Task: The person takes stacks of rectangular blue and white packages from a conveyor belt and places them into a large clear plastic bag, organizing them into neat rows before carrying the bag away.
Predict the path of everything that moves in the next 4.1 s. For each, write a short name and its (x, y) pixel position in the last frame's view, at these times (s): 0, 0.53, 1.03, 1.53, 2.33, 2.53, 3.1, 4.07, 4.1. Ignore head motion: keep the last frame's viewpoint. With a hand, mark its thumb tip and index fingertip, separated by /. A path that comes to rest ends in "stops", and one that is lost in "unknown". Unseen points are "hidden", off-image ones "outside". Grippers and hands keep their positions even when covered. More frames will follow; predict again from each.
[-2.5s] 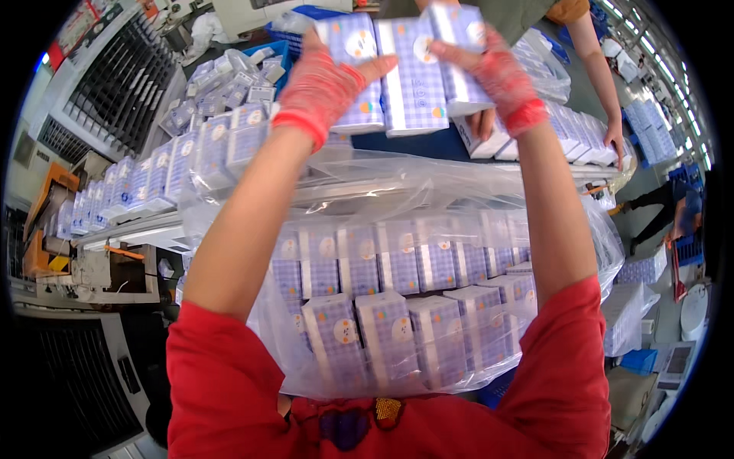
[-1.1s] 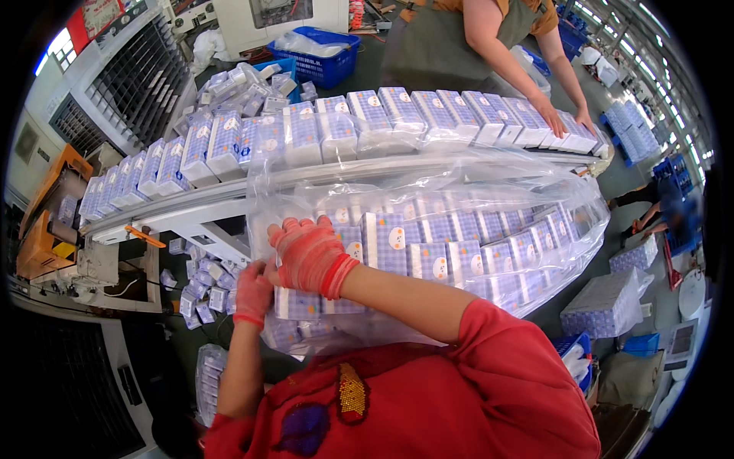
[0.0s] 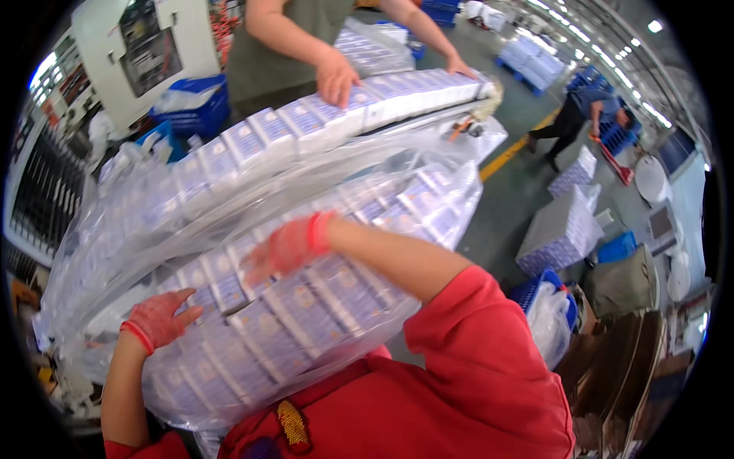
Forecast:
large clear plastic bag: (275, 293) (287, 292) (280, 298) (278, 290) (277, 290) (294, 302) (300, 301) stops
row of six blue and white packages: hidden hidden hidden hidden hidden (157, 210) (201, 191) (220, 169) (220, 160)
left hand: (202, 313)/(190, 295) (203, 350)/(197, 323) (286, 321)/(274, 281) (288, 327)/(278, 293) (150, 287)/(131, 232) (157, 338)/(150, 316) (182, 225)/(177, 194) (167, 188)/(134, 178) (165, 185)/(132, 173)
right hand: (251, 287)/(252, 268) (407, 203)/(420, 199) (439, 202)/(443, 188) (461, 225)/(467, 232) (272, 207)/(264, 174) (276, 232)/(280, 228) (219, 148)/(254, 126) (258, 134)/(280, 114) (259, 130)/(283, 108)

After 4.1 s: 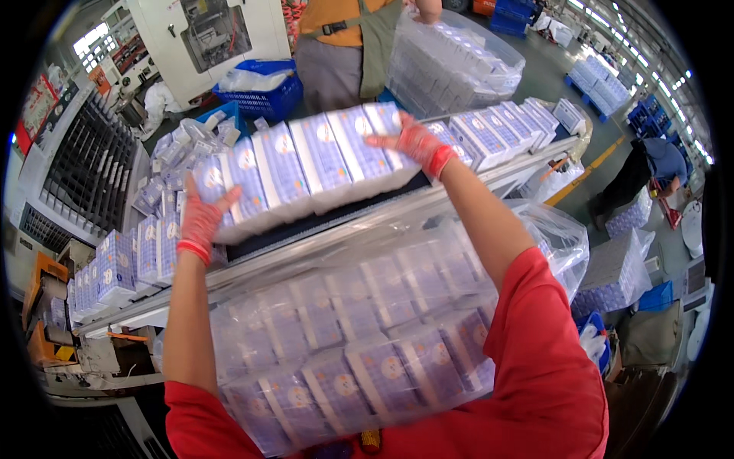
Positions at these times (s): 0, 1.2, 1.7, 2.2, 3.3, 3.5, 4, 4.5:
row of six blue and white packages: (304, 166) (413, 286) (412, 265) (426, 252) (440, 265) stops
stack of four blue and white packages: hidden hidden hidden hidden hidden hidden (151, 252) (217, 223)
left hand: (238, 192)/(193, 171) (330, 335)/(310, 310) (308, 324)/(290, 295) (341, 314)/(314, 288) outside outside (233, 398)/(224, 362) (180, 221)/(162, 211)
right hand: (366, 145)/(387, 119) (517, 279)/(505, 251) (508, 257)/(509, 260) (506, 210)/(499, 209) (392, 377)/(378, 354) (344, 358)/(335, 334) (252, 379)/(238, 354) (249, 183)/(284, 164)

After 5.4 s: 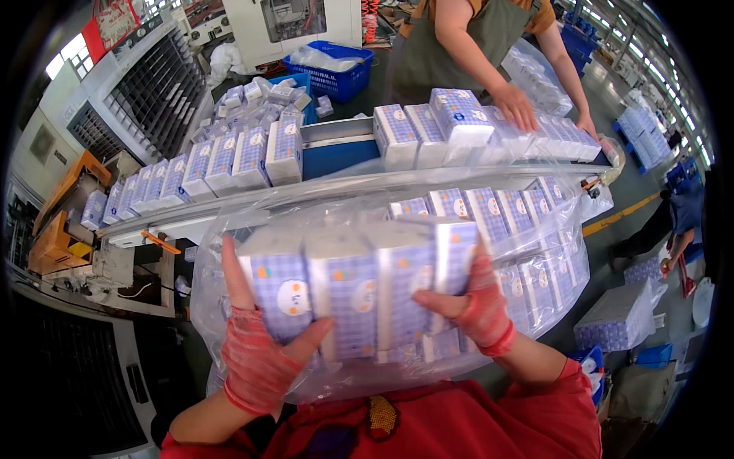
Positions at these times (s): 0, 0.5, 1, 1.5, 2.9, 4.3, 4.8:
large clear plastic bag: (401, 287) (401, 287) (396, 281) (393, 278) (399, 257) (405, 250) (397, 271)
stack of four blue and white packages: (358, 287) (313, 194) (326, 245) stops
left hand: (328, 326)/(232, 244) (280, 195)/(240, 163) (264, 247)/(254, 213) (227, 220)/(227, 214) (350, 285)/(343, 260) (434, 315)/(405, 298) (419, 300)/(403, 271)
right hand: (418, 300)/(448, 226) (350, 196)/(386, 161) (283, 198)/(307, 180) (243, 264)/(255, 225) (545, 248)/(546, 237) (548, 227)/(536, 202) (467, 267)/(414, 241)

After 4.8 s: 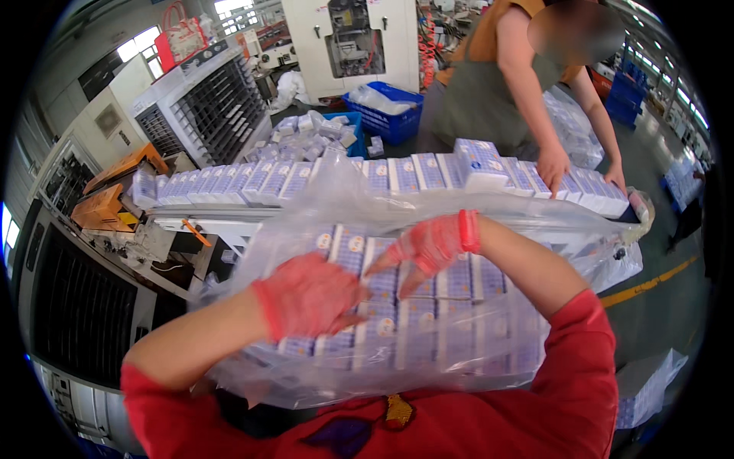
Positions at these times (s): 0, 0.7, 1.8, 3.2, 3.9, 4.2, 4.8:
large clear plastic bag: (384, 304) (399, 297) (403, 303) (403, 303) (403, 303) (403, 303) (418, 298)
row of eight blue and white packages: hidden (225, 173) (307, 182) (377, 152) (417, 252) (409, 251) (418, 249)
left hand: (359, 320)/(358, 294) (268, 251)/(276, 232) (249, 186)/(231, 182) (230, 170)/(205, 121) (332, 296)/(313, 244) (325, 288)/(307, 243) (297, 226)/(296, 218)
right hand: (403, 301)/(372, 271) (333, 161)/(336, 132) (386, 181)/(425, 174) (528, 192)/(550, 152) (559, 232)/(542, 227) (548, 254)/(562, 249) (543, 224)/(557, 217)

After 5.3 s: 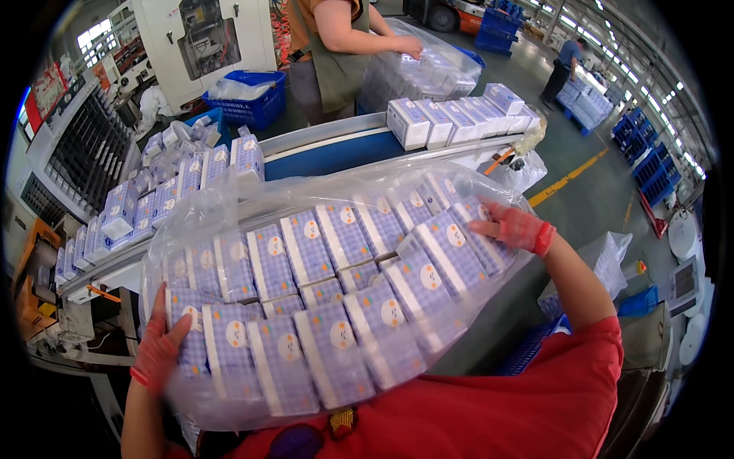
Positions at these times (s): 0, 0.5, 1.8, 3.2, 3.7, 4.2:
large clear plastic bag: (333, 298) (324, 280) (328, 274) stops
row of eight blue and white packages: (350, 333) (282, 352) stops
stack of three blue and white packages: hidden hidden (94, 237) (141, 143) (141, 216) (195, 259)
left hand: (189, 323)/(171, 286) (191, 413)/(164, 382) (183, 341)/(173, 312) (123, 174)/(88, 156) (128, 315)/(28, 242) (169, 320)/(137, 280)
right hand: (471, 236)/(481, 203) (516, 260)/(512, 252) (186, 319)/(184, 278) (140, 154)/(177, 90) (199, 302)/(223, 158) (218, 296)/(267, 204)

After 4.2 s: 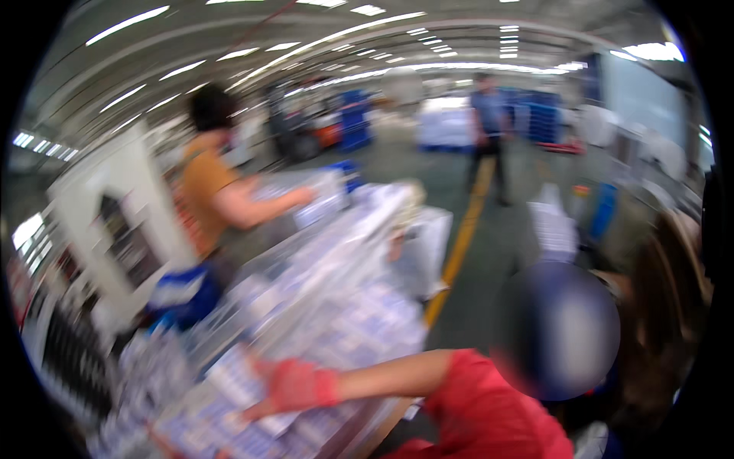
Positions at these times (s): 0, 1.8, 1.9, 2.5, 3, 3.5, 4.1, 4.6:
large clear plastic bag: (327, 333) (248, 438) (245, 443) (236, 445) (216, 453) (226, 445) (257, 410) (250, 424)
stack of three blue and white packages: (224, 407) outside stops
single blue and white package: hidden (212, 397) (212, 397) (207, 407) outside hidden hidden hidden
single blue and white package: hidden (254, 372) (254, 372) (254, 372) (254, 372) (254, 372) (321, 318) (298, 331)
left hand: (220, 457)/(184, 430) outside outside outside outside outside outside/(189, 458) (223, 452)/(210, 441)
right hand: (250, 414)/(257, 354) outside outside (232, 395)/(207, 387) outside outside (320, 328)/(326, 291) (313, 344)/(303, 318)

